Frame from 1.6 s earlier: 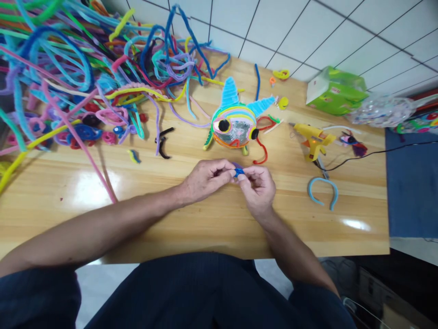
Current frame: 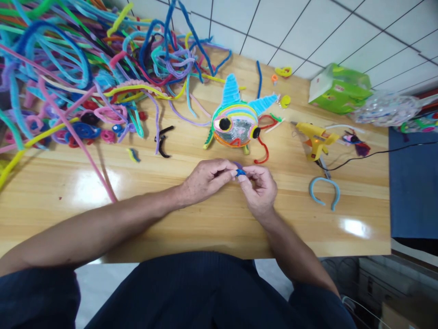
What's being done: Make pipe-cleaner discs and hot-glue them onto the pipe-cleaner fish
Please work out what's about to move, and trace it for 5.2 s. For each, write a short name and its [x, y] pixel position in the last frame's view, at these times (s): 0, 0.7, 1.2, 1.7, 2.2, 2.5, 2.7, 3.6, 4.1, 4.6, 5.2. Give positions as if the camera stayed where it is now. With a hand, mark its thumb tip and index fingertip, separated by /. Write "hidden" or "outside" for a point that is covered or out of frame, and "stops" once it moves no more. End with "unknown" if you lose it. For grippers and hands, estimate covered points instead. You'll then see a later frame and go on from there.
right hand: [240, 175]/[241, 169] [240, 175]/[241, 175] [239, 176]/[241, 172] [241, 174]/[241, 174] [240, 175]/[240, 177] [240, 174]/[240, 177] [240, 174]/[240, 176] [271, 181]/[262, 192] [259, 183]/[238, 170] [268, 183]/[252, 173] [236, 205]/[232, 196]

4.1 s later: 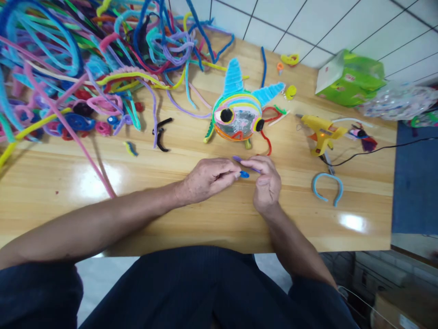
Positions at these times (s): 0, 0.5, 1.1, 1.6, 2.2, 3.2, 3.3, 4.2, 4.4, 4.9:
dark blue pipe-cleaner disc: [244, 175] [243, 176] [242, 170] [243, 173] [241, 170] [238, 160] [238, 159] [241, 173] stops
left hand: [237, 175]/[242, 178] [237, 175]/[241, 179] [234, 170]/[235, 176] [237, 174]/[241, 176] [235, 170]/[235, 177] [234, 161]/[234, 167] [234, 160]/[233, 166] [235, 172]/[235, 179] stops
right hand: [261, 178]/[240, 164] [271, 179]/[254, 168] [237, 201]/[233, 192] [259, 168]/[250, 153] [250, 175]/[246, 180] [266, 165]/[252, 174] [279, 161]/[266, 171] [242, 177]/[242, 169] stops

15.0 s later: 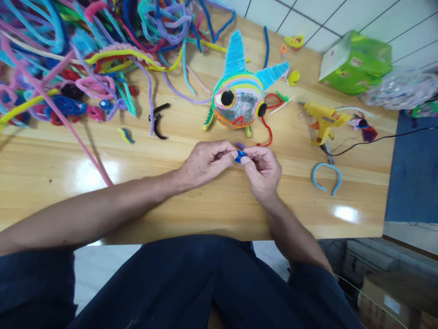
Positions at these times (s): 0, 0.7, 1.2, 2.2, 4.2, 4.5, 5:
dark blue pipe-cleaner disc: [240, 156] [240, 157] [241, 153] [234, 144] [223, 163] [221, 165] [222, 167]
short purple pipe cleaner: [241, 145] [241, 145] [241, 145] [241, 145] [241, 145] [254, 157] [273, 144]
left hand: [235, 154]/[233, 163] [239, 153]/[232, 164] [239, 155]/[230, 162] [236, 147]/[227, 147] [226, 170]/[223, 158] [229, 177]/[223, 156] [228, 174]/[221, 161]
right hand: [242, 158]/[243, 152] [242, 156]/[245, 148] [243, 156]/[245, 149] [305, 137]/[302, 141] outside [253, 160]/[254, 157] [279, 151]/[275, 150]

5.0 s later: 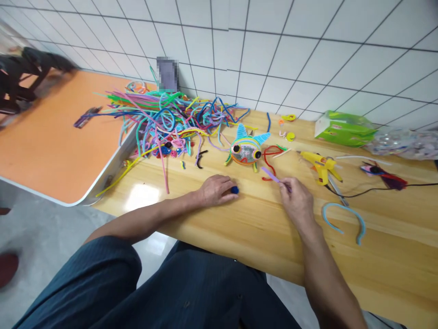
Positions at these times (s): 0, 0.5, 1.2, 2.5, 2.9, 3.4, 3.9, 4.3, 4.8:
short purple pipe cleaner: [273, 177] [272, 186] [272, 186] hidden hidden hidden hidden hidden hidden
short dark blue pipe cleaner: [269, 122] [269, 122] [290, 112] [239, 177] [248, 154] [252, 154] [254, 154] [260, 144] [257, 148]
left hand: [238, 196]/[235, 187] [237, 193]/[238, 188] [227, 172]/[232, 175] [228, 177]/[225, 180] [240, 155]/[237, 159] [239, 155]/[238, 158] [236, 154]/[234, 159] [249, 143]/[240, 149] [238, 145]/[236, 148]
right hand: [281, 184]/[279, 183] [283, 162]/[282, 167] [295, 125]/[291, 126] [241, 181]/[239, 173] [248, 154]/[243, 157] [252, 153]/[248, 159] [247, 154]/[244, 159] [251, 144]/[248, 151] [252, 148]/[247, 154]

